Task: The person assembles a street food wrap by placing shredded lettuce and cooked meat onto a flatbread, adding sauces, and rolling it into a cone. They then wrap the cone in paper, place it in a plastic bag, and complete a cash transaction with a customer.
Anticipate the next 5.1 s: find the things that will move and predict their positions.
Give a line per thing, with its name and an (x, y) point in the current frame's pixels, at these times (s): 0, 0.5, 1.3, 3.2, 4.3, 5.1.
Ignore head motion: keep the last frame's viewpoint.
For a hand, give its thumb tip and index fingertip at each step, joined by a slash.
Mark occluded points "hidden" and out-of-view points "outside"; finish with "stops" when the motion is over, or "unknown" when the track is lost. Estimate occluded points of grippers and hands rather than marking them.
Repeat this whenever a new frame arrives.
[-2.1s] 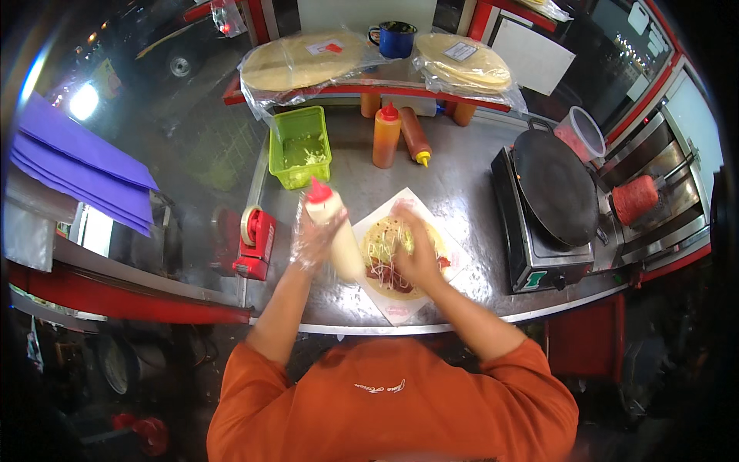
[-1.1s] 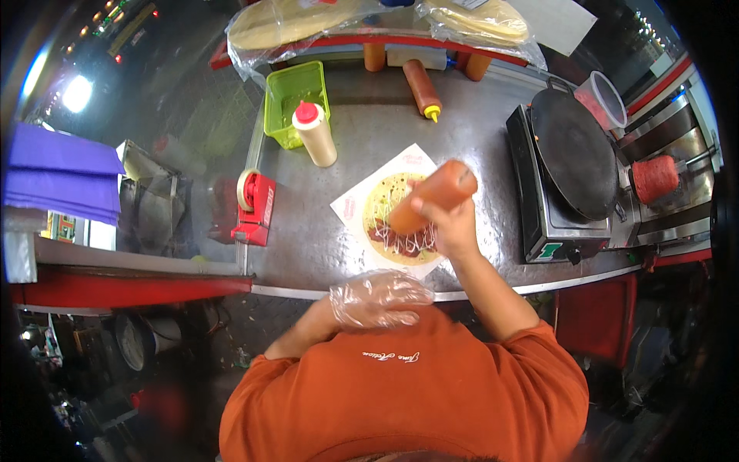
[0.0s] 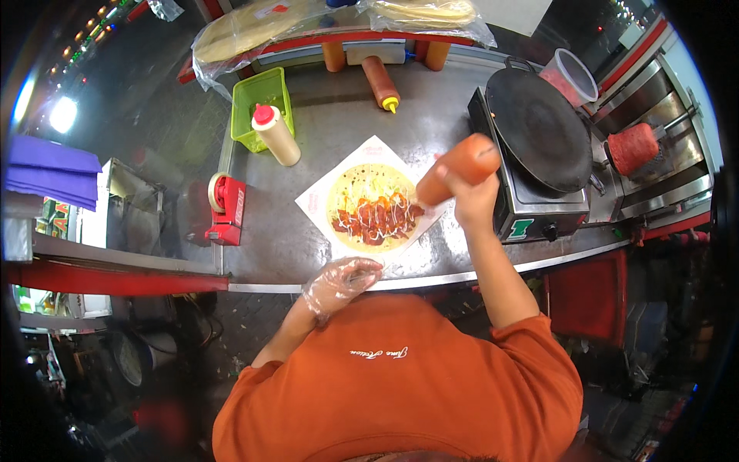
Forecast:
orange sauce squeeze bottle with red cap: (456, 171) (286, 208) (258, 166) stops
dark red sauce bottle with yellow nozzle: (380, 83) (380, 83) (391, 162) (400, 81) stops
flatbread wrap with meat and lettuce: (373, 209) (373, 209) (373, 209) (380, 219) (378, 235) (371, 208)
white wrapping paper with red print: (372, 203) (372, 203) (372, 203) (372, 230) (370, 191) (369, 183)
left hand: (375, 277)/(378, 269) (293, 199)/(282, 177) (323, 230)/(312, 214) (366, 225)/(362, 206) (370, 253)/(377, 236) (371, 216)/(363, 200)
right hand: (440, 167)/(457, 149) (356, 192)/(333, 178) (360, 186)/(371, 161) (373, 182)/(381, 180) (381, 254)/(378, 247) (383, 209)/(383, 201)

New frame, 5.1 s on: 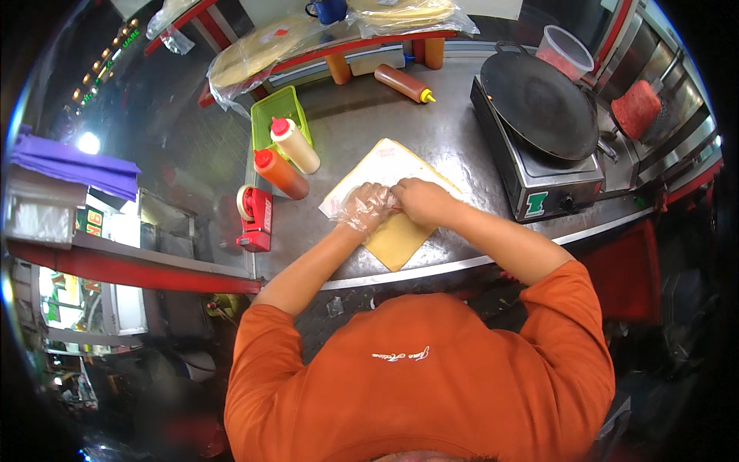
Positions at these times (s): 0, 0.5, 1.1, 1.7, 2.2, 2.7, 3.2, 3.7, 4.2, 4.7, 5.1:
flatbread wrap with meat and lettuce: (390, 203) (387, 209) (393, 244) (390, 222) (391, 196) (390, 197) (395, 199) (408, 218) (444, 225) (419, 234) (400, 220)
white wrapping paper with red print: (387, 181) (388, 185) (393, 219) (390, 222) hidden hidden hidden hidden hidden hidden hidden
left hand: (393, 213)/(384, 199) (343, 228)/(339, 223) (374, 263)/(375, 240) (380, 224)/(383, 208) (389, 230)/(386, 215) (388, 226)/(387, 205) (383, 229)/(366, 199) (393, 212)/(375, 192) (433, 186)/(428, 182) (423, 241)/(419, 223) (391, 242)/(382, 177)
right hand: (403, 204)/(402, 197) (399, 213)/(397, 207) (415, 248)/(405, 232) (408, 223)/(403, 211) (268, 232)/(268, 229) (276, 260)/(281, 260) (397, 210)/(406, 221) (394, 235)/(403, 209) (426, 246)/(433, 221) (403, 250)/(405, 219) (383, 246)/(380, 214)

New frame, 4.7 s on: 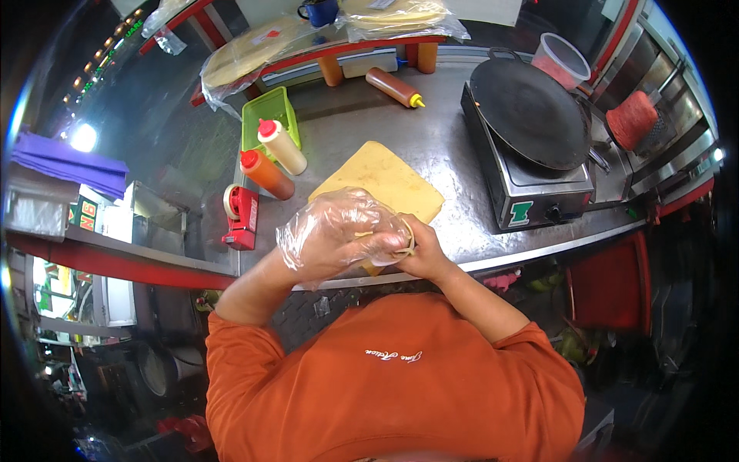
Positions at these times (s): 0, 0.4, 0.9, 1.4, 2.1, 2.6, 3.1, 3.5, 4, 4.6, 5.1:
flatbread wrap with meat and lettuce: (398, 239) (380, 224) (367, 204) (365, 185) (389, 192) (380, 195) (376, 192) (374, 186) stops
left hand: (396, 248)/(392, 230) (364, 248)/(359, 182) (377, 197)/(360, 173) (351, 197)/(348, 192) (391, 251)/(388, 248) (377, 227)/(375, 225) (363, 225)/(361, 227) (366, 219)/(361, 224) (366, 218)/(361, 218) (243, 332)/(271, 298) (136, 343)/(142, 314)
right hand: (383, 254)/(385, 223) (364, 249)/(361, 218) (380, 187)/(386, 177) (386, 190)/(395, 187) (235, 232)/(240, 231) (312, 258)/(313, 254) (377, 223)/(387, 205) (384, 206)/(386, 199) (378, 166)/(386, 139) (329, 265)/(349, 250) (248, 79)/(249, 90)

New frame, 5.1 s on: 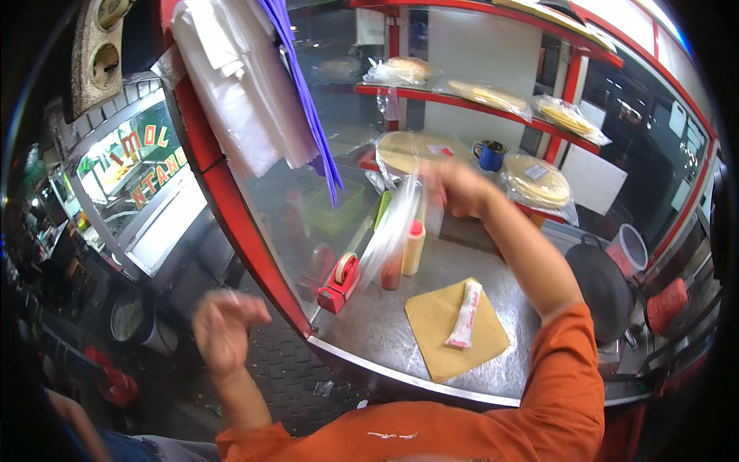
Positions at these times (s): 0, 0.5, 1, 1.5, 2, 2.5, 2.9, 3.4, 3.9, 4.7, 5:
left hand: (217, 316)/(242, 298) (194, 141)/(192, 125) (180, 111)/(183, 96) (283, 179)/(280, 166) (315, 144)/(297, 138) (318, 135)/(310, 131) (302, 141)/(311, 141) (291, 159)/(302, 149) (269, 175)/(268, 167) (268, 196)/(259, 181) (298, 102)/(293, 87)
right hand: (434, 183)/(430, 192) (411, 402)/(395, 394) (501, 439)/(505, 439) (496, 424)/(497, 422) (447, 407)/(452, 406) (361, 420)/(357, 417) (369, 415)/(362, 411) (367, 411)/(360, 408) (364, 382)/(358, 380) (305, 173)/(296, 176) (316, 159)/(313, 165)

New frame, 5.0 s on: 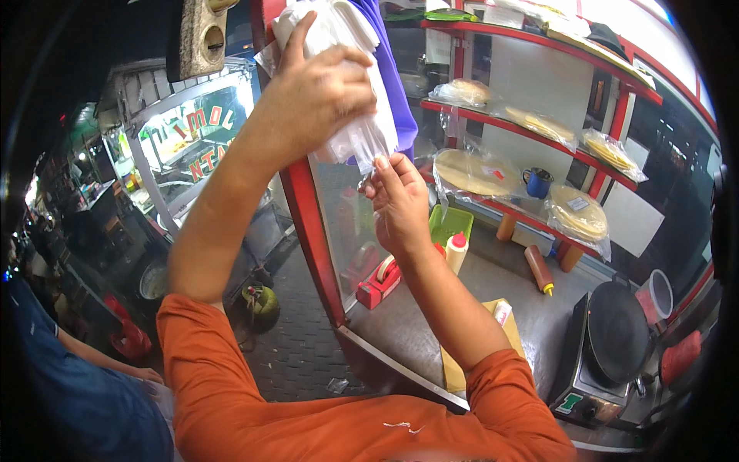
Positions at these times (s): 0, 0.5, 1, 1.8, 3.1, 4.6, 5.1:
flatbread wrap with meat and lettuce: (501, 314) (501, 314) (501, 314) (501, 314) (501, 314) (494, 348) (490, 328)
translucent plastic bag: (369, 148) (350, 217) (434, 396) (455, 351) (454, 351) (501, 332) (492, 321)
left hand: (375, 108)/(372, 95) (405, 120)/(412, 79) (428, 396)/(432, 392) (400, 306)/(436, 331) (418, 341)/(408, 321) (487, 323)/(495, 318) (472, 346)/(467, 336)
right hand: (383, 159)/(379, 164) (359, 265)/(368, 275) (442, 392)/(440, 388) (499, 357)/(513, 332) (495, 357)/(508, 345) (490, 373)/(529, 337) (481, 349)/(513, 326)

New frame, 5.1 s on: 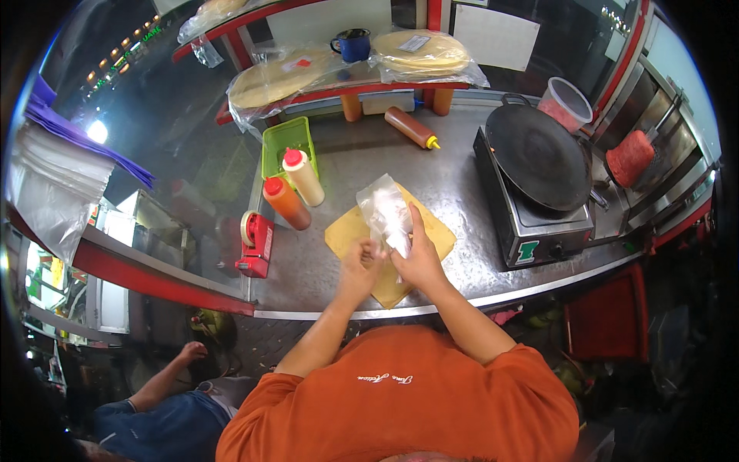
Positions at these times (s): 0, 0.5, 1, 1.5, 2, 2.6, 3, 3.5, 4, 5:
flatbread wrap with meat and lettuce: (390, 219) (361, 208) (378, 225) (359, 213) (338, 284) (382, 442) (308, 431) (290, 444) (297, 440) (318, 424)
translucent plastic bag: (386, 214) (353, 202) (383, 226) (363, 208) (349, 288) outside (311, 451) (287, 461) (294, 452) (315, 424)
pink banknote: hidden hidden hidden hidden hidden outside outside outside (244, 458) (494, 309)
left hand: (382, 249)/(371, 242) (373, 242)/(361, 212) (374, 264)/(363, 239) (333, 175)/(335, 161) (270, 302)/(266, 243) (365, 410)/(373, 401) (300, 409)/(299, 397) (296, 407)/(295, 397) (277, 413)/(278, 395) (483, 302)/(484, 290)
right hand: (393, 248)/(411, 206) (381, 200)/(384, 193) (399, 255)/(393, 249) (391, 177)/(381, 174) (290, 280)/(285, 245) outside/(327, 460) (263, 457)/(272, 434) outside/(233, 455) outside (487, 322)/(493, 314)

